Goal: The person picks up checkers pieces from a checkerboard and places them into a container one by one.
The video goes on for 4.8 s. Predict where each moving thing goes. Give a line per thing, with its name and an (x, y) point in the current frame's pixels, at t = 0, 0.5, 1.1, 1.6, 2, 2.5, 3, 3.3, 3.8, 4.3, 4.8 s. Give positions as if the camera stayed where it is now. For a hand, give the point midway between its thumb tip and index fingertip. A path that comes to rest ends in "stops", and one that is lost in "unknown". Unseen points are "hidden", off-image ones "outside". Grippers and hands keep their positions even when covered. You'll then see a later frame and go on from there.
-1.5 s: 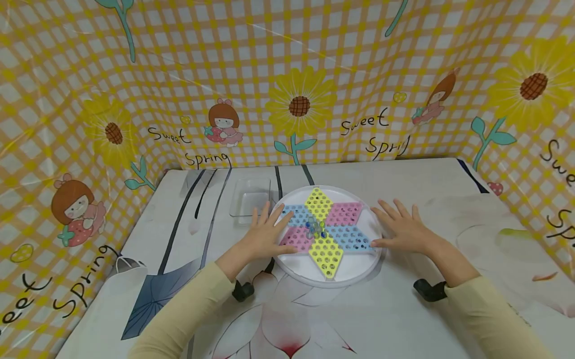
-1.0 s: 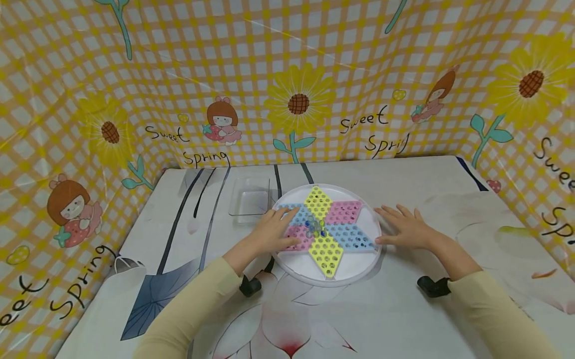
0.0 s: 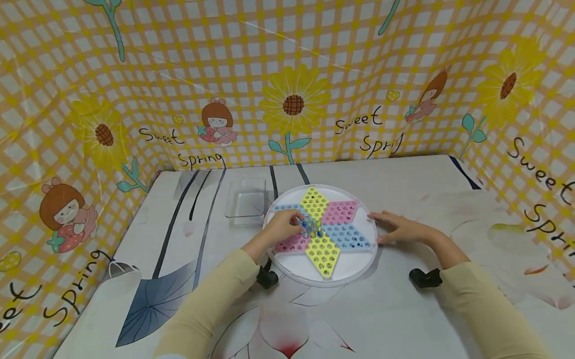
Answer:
dark blue glass marble: (304, 223) (303, 223) (300, 216) (293, 202) (283, 195) (264, 189) (249, 189) (255, 196) stops
left hand: (319, 224) (319, 225) (317, 218) (309, 204) (299, 197) (281, 190) (267, 191) (266, 191) (276, 194) (299, 211) (317, 227)

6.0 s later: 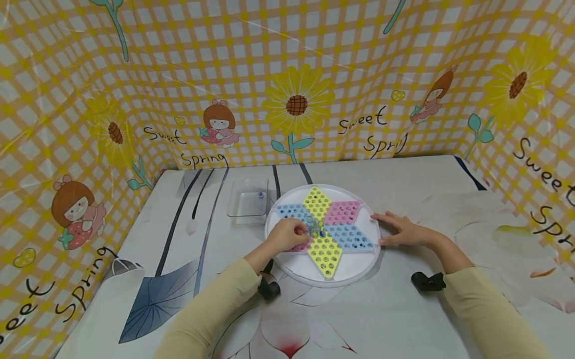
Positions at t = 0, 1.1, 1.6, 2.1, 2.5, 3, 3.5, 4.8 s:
clear glass marble: (308, 233) (294, 211) (274, 196) (259, 195) (250, 196) (251, 208) hidden hidden
left hand: (323, 235) (310, 211) (289, 196) (274, 194) (266, 195) (263, 196) (271, 195) (321, 226)

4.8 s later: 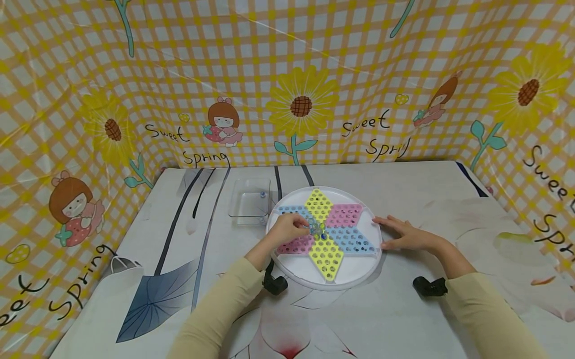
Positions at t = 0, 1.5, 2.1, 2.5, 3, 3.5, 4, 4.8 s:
light blue glass marble: (311, 228) (311, 225) (300, 209) (291, 199) (279, 192) (265, 188) (249, 192) (256, 197)
left hand: (323, 229) (325, 225) (315, 208) (305, 200) (294, 194) (281, 189) (267, 191) (262, 194)

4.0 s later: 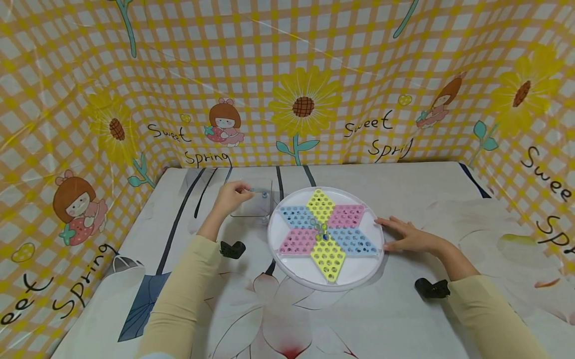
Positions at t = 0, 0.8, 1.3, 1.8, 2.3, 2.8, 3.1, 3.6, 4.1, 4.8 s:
yellow glass marble: (319, 237) (319, 237) (319, 237) (319, 237) (319, 237) (319, 237) (319, 237) (315, 228) (306, 216) (286, 201)
left hand: (269, 191) (263, 195) (295, 194) (323, 217) (333, 235) (332, 238) (332, 238) (328, 231) (321, 217) (301, 201)

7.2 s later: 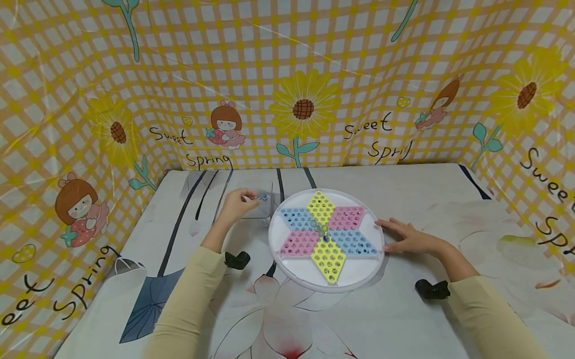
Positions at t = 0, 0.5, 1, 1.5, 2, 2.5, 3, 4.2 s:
pale glass marble: (313, 224) (313, 224) (313, 224) (313, 224) (313, 222) (312, 218) (307, 209) (270, 197)
left hand: (276, 198) (305, 206) (325, 216) (329, 222) (328, 223) (326, 217) (322, 210) (286, 196)

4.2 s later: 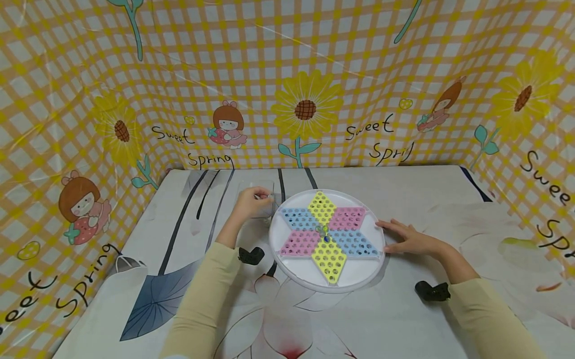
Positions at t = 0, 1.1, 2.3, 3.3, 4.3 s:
pale glass marble: (271, 197) (247, 199) hidden (252, 197) (252, 197)
left hand: (287, 196) (261, 198) (306, 205) (333, 226) (332, 226)

